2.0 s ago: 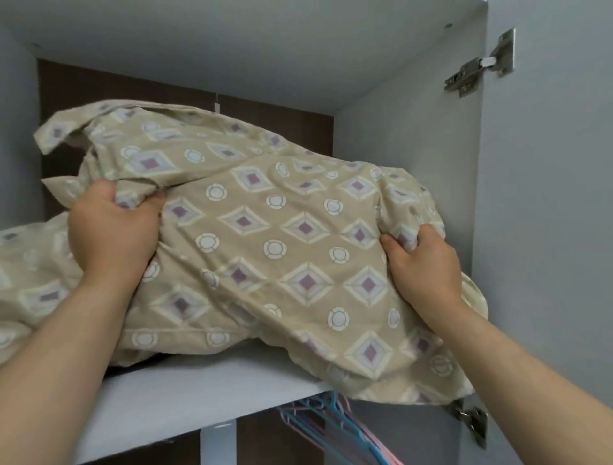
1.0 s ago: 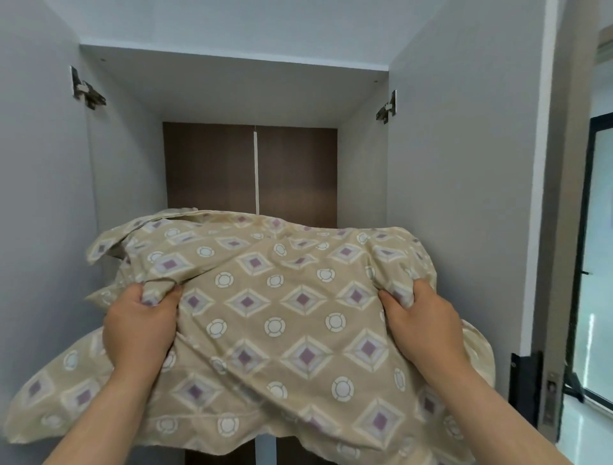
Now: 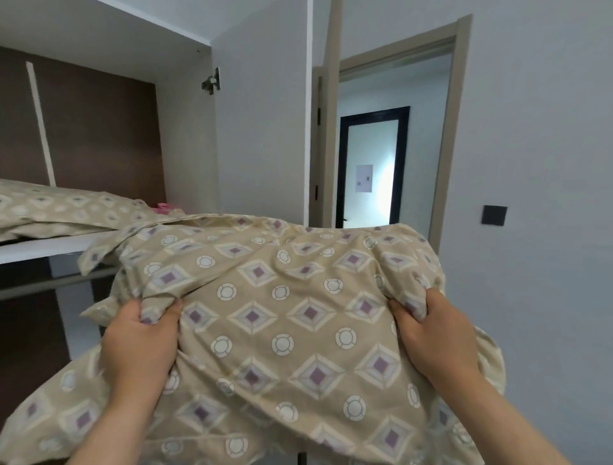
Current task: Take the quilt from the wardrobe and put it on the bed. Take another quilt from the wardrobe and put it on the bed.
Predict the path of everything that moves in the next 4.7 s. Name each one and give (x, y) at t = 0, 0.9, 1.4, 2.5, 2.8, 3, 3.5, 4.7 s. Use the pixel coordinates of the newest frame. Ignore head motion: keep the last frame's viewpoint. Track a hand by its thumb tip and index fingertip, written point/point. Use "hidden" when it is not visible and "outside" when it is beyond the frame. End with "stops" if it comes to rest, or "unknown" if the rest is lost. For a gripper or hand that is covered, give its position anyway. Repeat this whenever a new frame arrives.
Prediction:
beige diamond-patterned quilt: (283, 336) outside outside hidden hidden hidden hidden hidden
left hand: (176, 295)/(161, 320) (612, 444)/(585, 462) outside unknown
right hand: (394, 296)/(409, 311) outside unknown

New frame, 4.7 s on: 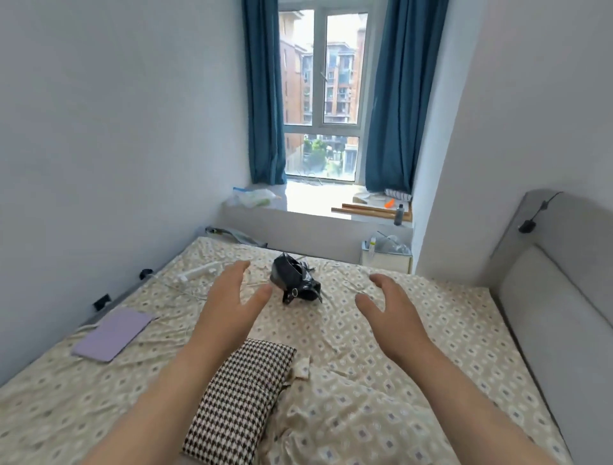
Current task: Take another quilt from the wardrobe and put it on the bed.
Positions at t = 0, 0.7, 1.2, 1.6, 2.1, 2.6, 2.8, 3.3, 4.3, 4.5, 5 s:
left hand: (269, 283)/(249, 255) outside unknown
right hand: (358, 292)/(368, 272) (103, 316)/(119, 263) unknown

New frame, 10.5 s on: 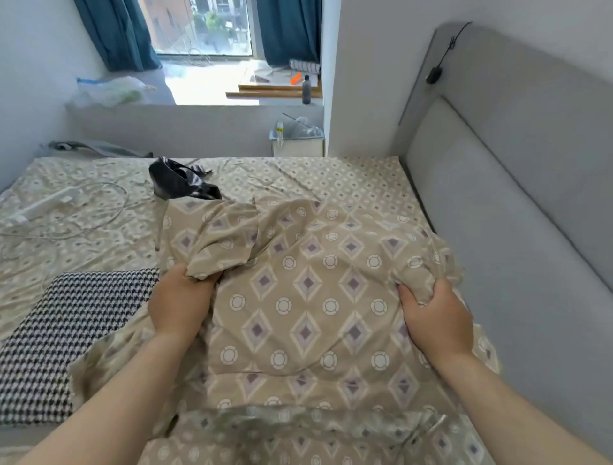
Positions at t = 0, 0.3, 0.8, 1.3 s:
beige diamond-patterned quilt: (306, 307) (297, 332) (292, 343) (290, 341)
left hand: (214, 262)/(201, 286) (226, 294)/(214, 314) (239, 314)/(225, 322) (239, 309)/(195, 306)
right hand: (403, 283)/(424, 297) (375, 312)/(394, 325) (359, 334)/(376, 341) (355, 318)/(388, 306)

